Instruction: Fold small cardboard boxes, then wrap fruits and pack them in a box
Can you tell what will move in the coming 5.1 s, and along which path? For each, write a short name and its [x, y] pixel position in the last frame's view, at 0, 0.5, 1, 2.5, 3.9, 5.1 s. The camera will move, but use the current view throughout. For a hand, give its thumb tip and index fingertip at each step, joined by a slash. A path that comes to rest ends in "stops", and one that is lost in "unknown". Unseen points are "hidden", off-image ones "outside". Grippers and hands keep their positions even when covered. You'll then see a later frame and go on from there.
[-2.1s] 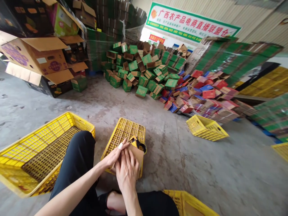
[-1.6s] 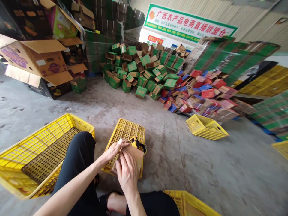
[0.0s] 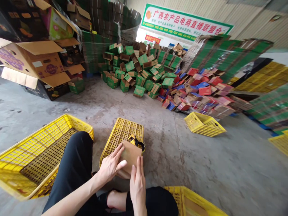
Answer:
small brown cardboard box: [129, 158] [129, 159] [128, 159] [127, 164] [125, 160] [123, 158]
left hand: [126, 162]/[124, 147] [136, 180]/[136, 157] [132, 181]/[134, 158] [112, 151]/[112, 149] [124, 166]/[121, 153] [112, 157]/[111, 147]
right hand: [132, 167]/[139, 156] [130, 167]/[138, 157] [126, 173]/[136, 161] [145, 181]/[141, 174] [135, 164]/[140, 158] [132, 159]/[138, 155]

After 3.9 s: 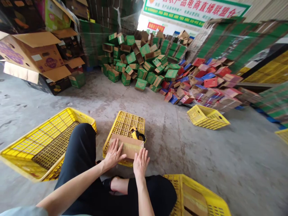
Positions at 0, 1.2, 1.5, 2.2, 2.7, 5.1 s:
small brown cardboard box: [127, 149] [125, 148] [126, 148] [126, 147] [126, 149] [133, 153]
left hand: [126, 155]/[123, 143] [115, 147]/[113, 138] [113, 145]/[112, 138] [112, 142]/[112, 137] [112, 145]/[113, 139] [143, 174]/[143, 152]
right hand: [137, 153]/[141, 148] [133, 149]/[140, 145] [122, 147]/[127, 142] [113, 144]/[114, 137] [114, 147]/[115, 139] [143, 160]/[148, 154]

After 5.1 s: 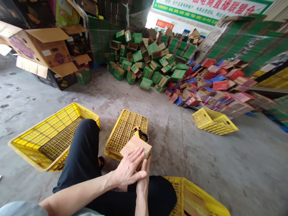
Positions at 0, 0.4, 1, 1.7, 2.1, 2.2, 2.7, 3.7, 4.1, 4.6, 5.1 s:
small brown cardboard box: [135, 152] [144, 160] [131, 151] [131, 148] [130, 148] [130, 148] [131, 147] [131, 148] [131, 147] [130, 145] [139, 154]
left hand: [145, 175]/[146, 153] [141, 165]/[141, 149] [127, 158]/[129, 144] [126, 154]/[127, 141] [126, 153]/[127, 140] [126, 153]/[127, 140] [126, 152]/[127, 139] [126, 150]/[127, 139] [125, 150]/[124, 135] [117, 141]/[122, 136] [125, 145]/[125, 148]
right hand: [145, 160]/[150, 154] [152, 162]/[156, 157] [136, 155]/[142, 148] [141, 151]/[139, 146] [142, 154]/[141, 147] [143, 153]/[141, 146] [137, 156]/[137, 146] [140, 165]/[137, 154] [131, 162]/[131, 152] [120, 144]/[121, 134] [144, 158]/[146, 146]

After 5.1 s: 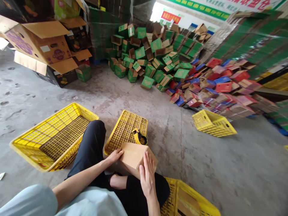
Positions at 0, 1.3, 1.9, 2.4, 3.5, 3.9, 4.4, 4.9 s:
small brown cardboard box: [137, 160] [127, 155] stops
left hand: [124, 149]/[124, 151] [119, 155]/[119, 143] [119, 153]/[121, 144] [121, 159]/[125, 149] [124, 161]/[126, 148] [122, 164]/[125, 152] [118, 154]/[118, 143] [112, 145]/[113, 141]
right hand: [142, 165]/[145, 153] [128, 161]/[136, 155] [127, 161]/[131, 153] [123, 158]/[125, 150] [135, 159]/[141, 152] [125, 163]/[127, 154] [129, 166]/[136, 159] [112, 152]/[112, 143]

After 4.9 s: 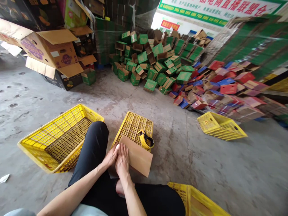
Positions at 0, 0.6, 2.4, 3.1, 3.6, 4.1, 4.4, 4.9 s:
left hand: [119, 146]/[120, 142] [121, 150]/[122, 144] [143, 180]/[144, 159] [138, 163]/[137, 149] [129, 151]/[125, 139] [124, 144]/[121, 138] stops
right hand: [119, 154]/[119, 144] [132, 157]/[136, 150] [149, 159]/[148, 157] [151, 157]/[149, 157] [151, 157]/[148, 158] [144, 159]/[151, 155] [134, 159]/[141, 154] [121, 153]/[124, 146]

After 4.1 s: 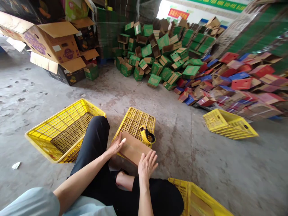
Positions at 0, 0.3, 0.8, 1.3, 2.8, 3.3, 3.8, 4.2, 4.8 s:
small brown cardboard box: [135, 151] [134, 151] [134, 152] [135, 151] [135, 156] [140, 149] [145, 153] [148, 153] [148, 153]
left hand: [125, 139]/[122, 133] [123, 137]/[122, 132] [123, 137]/[123, 132] [123, 137]/[123, 132] [126, 141]/[124, 136] [150, 175]/[150, 152] [156, 179]/[155, 155] [150, 164]/[149, 143] [150, 155]/[145, 136]
right hand: [145, 154]/[151, 150] [134, 154]/[142, 149] [121, 148]/[125, 141] [126, 146]/[127, 142] [155, 165]/[149, 159] unknown

